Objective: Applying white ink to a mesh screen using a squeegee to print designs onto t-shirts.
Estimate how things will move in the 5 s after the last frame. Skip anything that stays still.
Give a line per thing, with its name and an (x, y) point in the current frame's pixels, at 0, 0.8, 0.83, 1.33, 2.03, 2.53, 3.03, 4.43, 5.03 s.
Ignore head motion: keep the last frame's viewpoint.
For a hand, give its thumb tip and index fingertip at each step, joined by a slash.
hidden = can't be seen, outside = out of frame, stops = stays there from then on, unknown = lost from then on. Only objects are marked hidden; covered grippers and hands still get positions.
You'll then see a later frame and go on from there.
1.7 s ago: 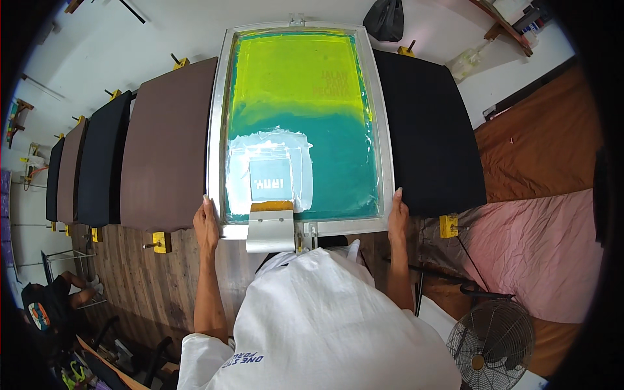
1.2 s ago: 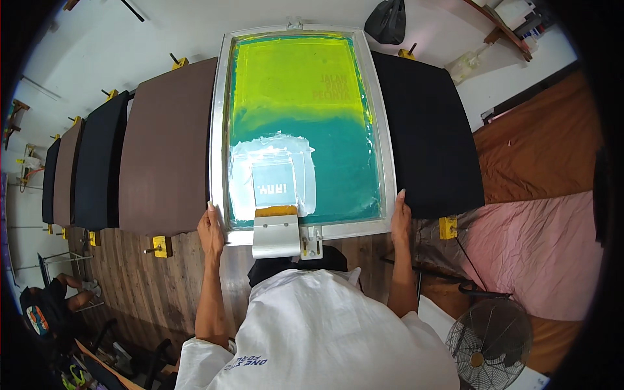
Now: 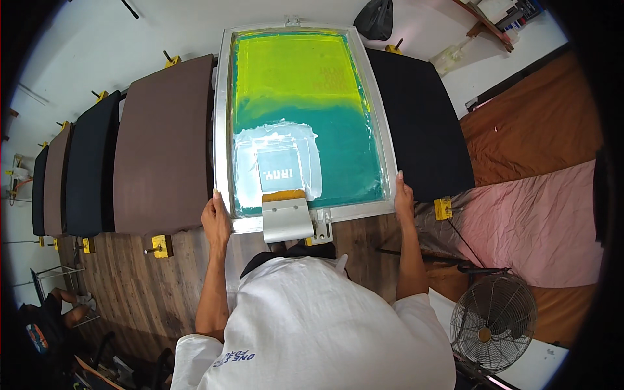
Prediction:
metal-handled squeegee: (287, 217) (287, 217) (287, 217) (287, 217) (287, 217) (286, 215) (288, 200) (265, 177) (283, 174)
left hand: (217, 192)/(222, 211) (217, 194)/(223, 213) (217, 194)/(223, 213) (219, 196)/(226, 214) (225, 198)/(228, 207) (277, 241)/(284, 208) (270, 210)/(279, 202) (251, 188)/(263, 171) (267, 185)/(280, 166)
right hand: (400, 174)/(388, 184) (397, 176)/(386, 186) (396, 175)/(386, 186) (394, 178)/(384, 188) (385, 181)/(390, 182) (306, 235)/(296, 208) (307, 205)/(297, 198) (286, 177)/(278, 170) (303, 177)/(293, 168)

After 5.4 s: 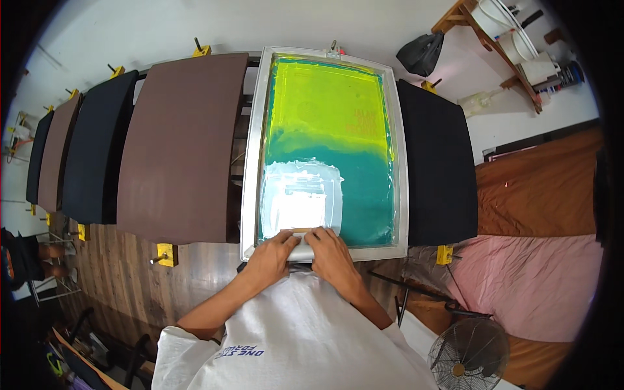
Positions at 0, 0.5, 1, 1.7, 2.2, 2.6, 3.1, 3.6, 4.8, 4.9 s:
metal-handled squeegee: (302, 246) (305, 230) (310, 204) (310, 211) (313, 204) (312, 244) (319, 212) (313, 216) (305, 226) (305, 208)
left hand: (282, 258)/(295, 237) (286, 242)/(296, 224) (290, 212)/(300, 199) (289, 223)/(301, 205) (293, 215)/(301, 202) (295, 255)/(303, 237) (296, 223)/(308, 205) (291, 225)/(303, 208) (284, 236)/(299, 217) (286, 222)/(300, 204)
right hand: (319, 249)/(309, 235) (320, 246)/(312, 225) (324, 214)/(317, 199) (324, 226)/(314, 205) (324, 214)/(314, 198) (327, 254)/(313, 233) (330, 223)/(321, 203) (326, 225)/(315, 207) (320, 234)/(310, 215) (322, 220)/(311, 202)

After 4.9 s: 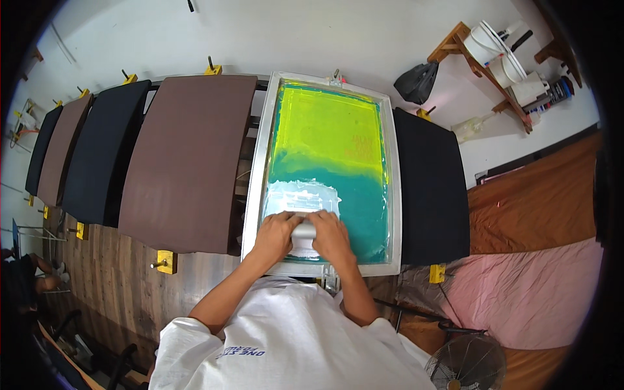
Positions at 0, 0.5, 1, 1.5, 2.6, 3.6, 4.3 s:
metal-handled squeegee: (303, 227) (303, 257) (302, 262) (306, 227) (299, 255) (303, 220) (308, 215)
left hand: (285, 238)/(299, 221) (283, 264)/(300, 245) (285, 273)/(300, 252) (288, 234)/(300, 219) (280, 261)/(297, 244) (286, 223)/(301, 211) (289, 220)/(301, 209)
right hand: (320, 238)/(310, 220) (318, 260)/(308, 247) (317, 269)/(308, 255) (322, 237)/(311, 219) (318, 258)/(304, 245) (320, 225)/(312, 212) (322, 222)/(312, 209)

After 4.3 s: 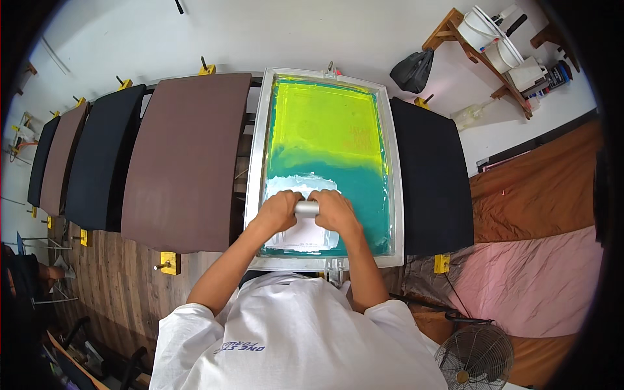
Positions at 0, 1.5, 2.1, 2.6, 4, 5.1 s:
metal-handled squeegee: (307, 209) (300, 217) (295, 216) (295, 259) (303, 232) (306, 225)
left hand: (288, 215)/(300, 203) (284, 224)/(299, 207) (282, 227)/(298, 211) (276, 265)/(297, 244) (285, 243)/(302, 223) (287, 231)/(303, 216)
right hand: (322, 215)/(311, 203) (317, 221)/(308, 209) (313, 224)/(306, 212) (310, 261)/(302, 246) (316, 246)/(308, 227) (322, 230)/(310, 216)

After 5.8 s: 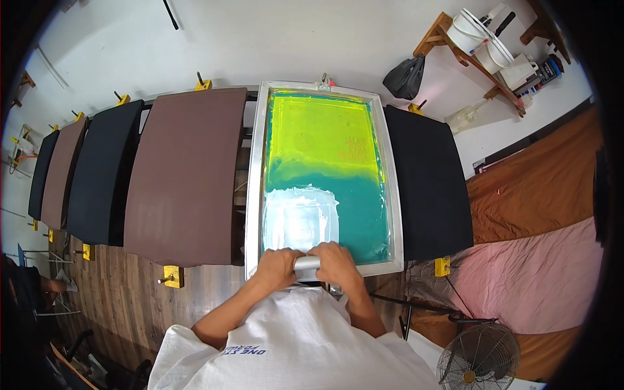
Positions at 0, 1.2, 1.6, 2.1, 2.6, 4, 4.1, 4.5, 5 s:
metal-handled squeegee: (307, 264) (309, 259) (290, 218) (287, 260) (319, 210) (292, 248) (296, 243) (307, 248) (302, 233)
left hand: (290, 269)/(301, 253) (292, 269)/(304, 251) (276, 227)/(288, 214) (271, 267)/(281, 252) (301, 218)/(310, 209) (274, 260)/(291, 239) (278, 254)/(293, 235) (296, 257)/(307, 240) (284, 241)/(298, 225)
right hand: (322, 266)/(311, 253) (326, 269)/(315, 249) (307, 224)/(300, 214) (305, 260)/(295, 250) (333, 217)/(322, 208) (306, 252)/(298, 241) (312, 250)/(301, 236) (323, 261)/(313, 243) (320, 241)/(309, 226)

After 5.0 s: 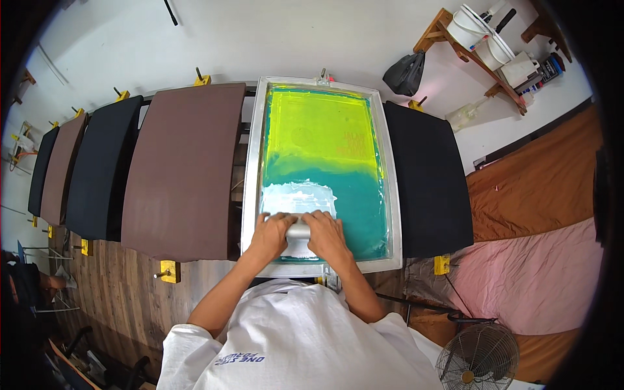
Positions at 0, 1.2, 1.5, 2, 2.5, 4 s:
metal-handled squeegee: (298, 229) (314, 231) (299, 241) (296, 219) (305, 255) (302, 261)
left hand: (280, 236)/(294, 220) (296, 236)/(307, 225) (285, 242)/(298, 230) (281, 228)/(293, 213) (285, 262)/(297, 247) (285, 269)/(299, 249)
right hand: (317, 237)/(306, 221) (329, 239)/(319, 225) (316, 245)/(308, 232) (314, 223)/(304, 212) (320, 259)/(308, 243) (320, 267)/(307, 248)

